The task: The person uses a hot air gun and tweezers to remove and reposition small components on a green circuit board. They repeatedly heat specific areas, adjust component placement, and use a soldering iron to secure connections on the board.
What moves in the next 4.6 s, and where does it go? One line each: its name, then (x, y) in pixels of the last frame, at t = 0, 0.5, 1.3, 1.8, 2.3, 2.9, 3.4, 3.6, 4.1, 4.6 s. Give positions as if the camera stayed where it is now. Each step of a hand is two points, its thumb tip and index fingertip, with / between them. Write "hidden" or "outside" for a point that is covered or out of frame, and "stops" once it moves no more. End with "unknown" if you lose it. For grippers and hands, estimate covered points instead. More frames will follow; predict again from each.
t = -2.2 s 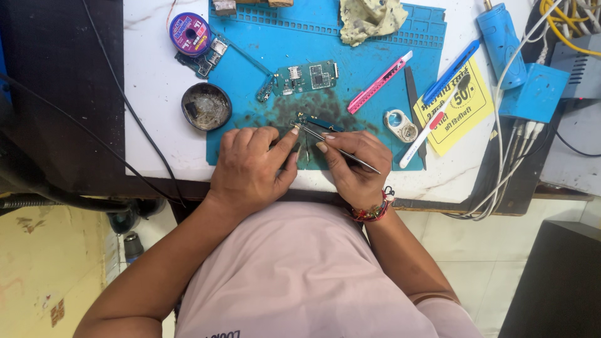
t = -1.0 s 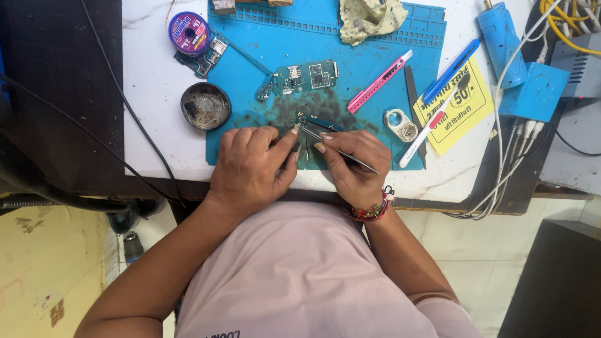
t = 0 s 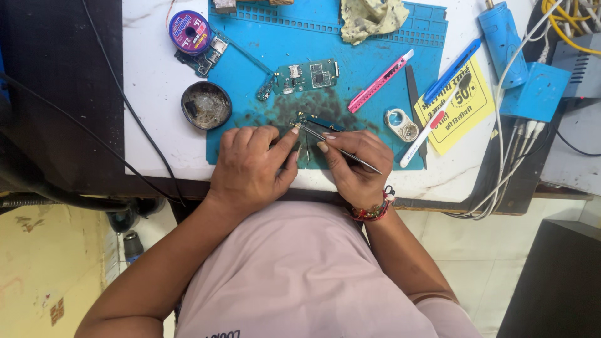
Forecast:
metal tweezers: (343, 150) (342, 151) (341, 151) (343, 152) (365, 131) (349, 142) (348, 143) (346, 145) stops
right hand: (323, 145)/(329, 140) (322, 145)/(328, 140) (322, 145)/(328, 139) (324, 147)/(331, 142) (346, 126)/(356, 115) (331, 133)/(338, 125) (332, 137)/(337, 129) (328, 142)/(334, 135) (325, 146)/(329, 138) (324, 145)/(328, 136)

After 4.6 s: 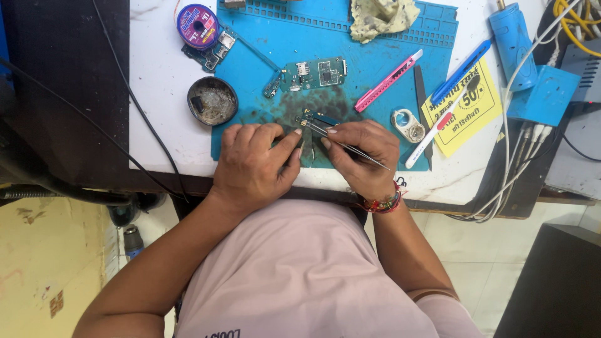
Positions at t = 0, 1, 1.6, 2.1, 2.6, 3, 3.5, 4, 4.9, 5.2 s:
right hand: (328, 142)/(332, 133) (327, 143)/(333, 134) (327, 143)/(333, 135) (327, 143)/(334, 134) (325, 144)/(332, 134) (325, 144)/(332, 134) (333, 138)/(344, 126) (334, 136)/(344, 125) (330, 133)/(337, 127) (329, 133)/(338, 127)

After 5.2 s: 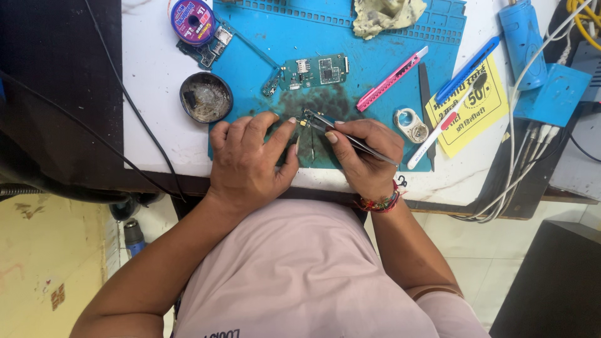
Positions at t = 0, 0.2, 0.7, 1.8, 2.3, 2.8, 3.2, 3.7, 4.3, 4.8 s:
metal tweezers: (352, 140) (351, 139) (351, 139) (352, 140) (375, 133) (362, 156) (355, 175) (355, 180) (370, 172) (392, 166)
L-shaped green circuit board: (321, 119) (321, 119) (321, 119) (321, 119) (321, 119) (321, 119) (321, 144) (316, 151) (321, 152) (321, 145)
left hand: (293, 148)/(292, 122) (294, 148)/(292, 122) (294, 149)/(292, 123) (293, 150)/(291, 126) (292, 152)/(284, 137) (290, 157)/(281, 148) (301, 193)/(294, 175) (323, 202)/(316, 166) (292, 189)/(298, 169) (310, 174)/(309, 149)
right hand: (331, 132)/(340, 126) (330, 132)/(339, 126) (330, 133)/(339, 126) (331, 132)/(340, 126) (366, 132)/(364, 116) (343, 160)/(355, 139) (329, 190)/(352, 163) (337, 195)/(358, 166) (346, 185)/(370, 160) (381, 171)/(392, 153)

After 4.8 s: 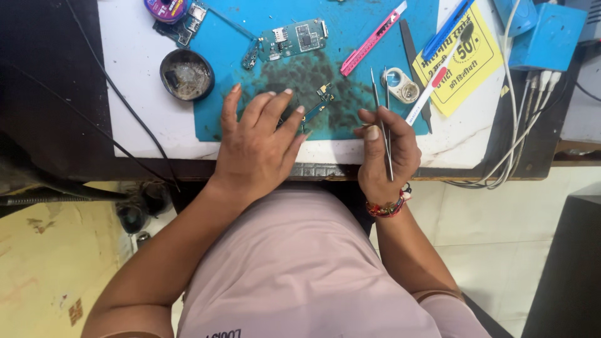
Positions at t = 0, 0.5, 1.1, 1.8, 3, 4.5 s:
metal tweezers: (384, 124) (384, 140) (357, 139) (352, 141) stops
L-shaped green circuit board: (311, 114) (281, 114) (271, 116) stops
left hand: (301, 141)/(297, 115) (249, 120)/(268, 107) (293, 139)/(292, 126) (300, 134)/(295, 122) (300, 134)/(295, 121) unknown
right hand: (374, 131)/(382, 111) (373, 129)/(372, 117) (340, 130)/(347, 116) (333, 129)/(338, 122) stops

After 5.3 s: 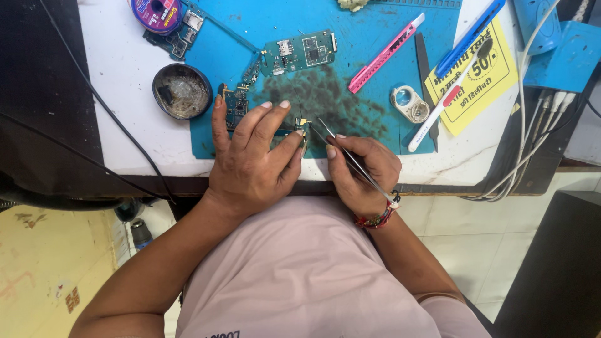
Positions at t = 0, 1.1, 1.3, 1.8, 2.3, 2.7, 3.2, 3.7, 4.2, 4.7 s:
metal tweezers: (353, 160) (353, 159) (353, 159) (357, 156) (356, 162) (361, 190) (267, 225) (336, 189) (389, 162) (374, 155)
black and yellow hot air gun: hidden hidden hidden hidden hidden outside (263, 231) (212, 242) (222, 1) (222, 18)
right hand: (331, 146)/(340, 141) (332, 146)/(340, 140) (332, 146)/(340, 140) (340, 143)/(348, 137) (340, 148)/(346, 140) (341, 195)/(341, 177) (262, 230)/(246, 230) (233, 269)/(227, 274) (366, 149)/(377, 127) (359, 141)/(366, 130)

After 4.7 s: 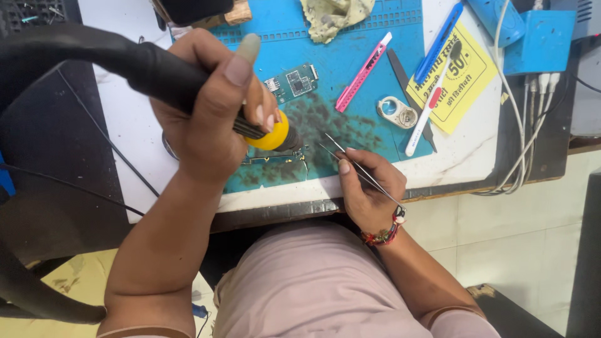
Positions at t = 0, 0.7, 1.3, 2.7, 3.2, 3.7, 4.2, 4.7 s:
metal tweezers: (361, 170) (355, 180) stops
black and yellow hot air gun: (211, 101) (221, 103) stops
left hand: (240, 62)/(233, 91) (256, 68)/(244, 99) stops
right hand: (346, 160)/(350, 150) (334, 168)/(343, 163) stops

